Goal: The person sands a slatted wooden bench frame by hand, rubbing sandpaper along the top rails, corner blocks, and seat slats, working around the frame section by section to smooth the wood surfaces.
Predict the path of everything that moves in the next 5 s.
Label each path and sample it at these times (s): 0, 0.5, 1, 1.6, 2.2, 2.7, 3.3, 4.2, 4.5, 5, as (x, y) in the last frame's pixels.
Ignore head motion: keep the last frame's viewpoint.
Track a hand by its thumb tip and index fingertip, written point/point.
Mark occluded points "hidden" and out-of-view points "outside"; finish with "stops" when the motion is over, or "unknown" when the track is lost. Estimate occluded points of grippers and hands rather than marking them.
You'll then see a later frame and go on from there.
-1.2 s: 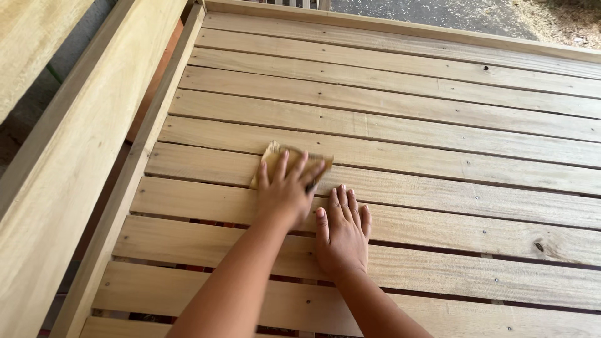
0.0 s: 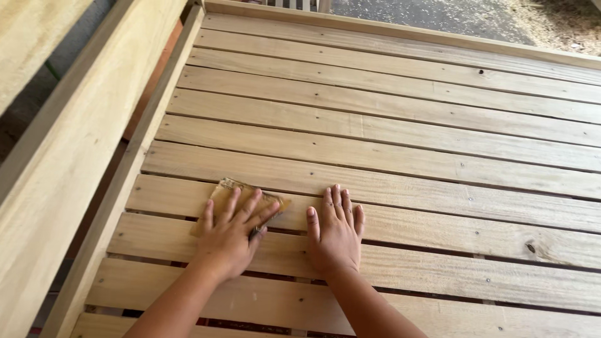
folded sandpaper sheet: (243, 207) (255, 150) (331, 175) (285, 208) (257, 195) (246, 184) (285, 188) (222, 228) (193, 201) (200, 228)
left hand: (275, 222)/(289, 192) (242, 138)/(248, 134) (208, 199)/(196, 192) (212, 234)/(204, 207) (187, 257)/(172, 229) (187, 258)/(173, 229) (185, 252)/(176, 227) (172, 266)/(163, 237) (175, 270)/(161, 242) (142, 256)/(131, 249)
right hand: (313, 208)/(332, 187) (315, 204)/(335, 183) (323, 208)/(320, 190) (271, 250)/(262, 219) (239, 230)/(232, 201) (229, 215)/(220, 188) (266, 220)/(261, 190) (211, 270)/(194, 241) (181, 241)/(168, 211) (184, 271)/(174, 238)

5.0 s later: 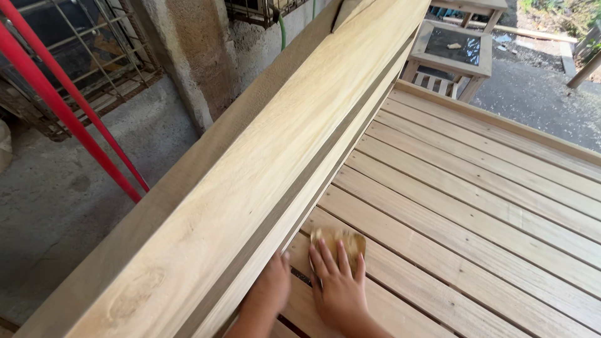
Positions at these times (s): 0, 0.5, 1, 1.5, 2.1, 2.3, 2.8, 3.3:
folded sandpaper sheet: (338, 249) (327, 248) (333, 230) (339, 219) (326, 248) (331, 230) (336, 224) (329, 231)
right hand: (314, 279)/(314, 247) (288, 257)/(303, 227) (294, 249)/(316, 220) (305, 239)/(319, 209) (295, 263)/(307, 233) (297, 249)/(314, 222) (303, 237)/(316, 210) (294, 245)/(310, 218)

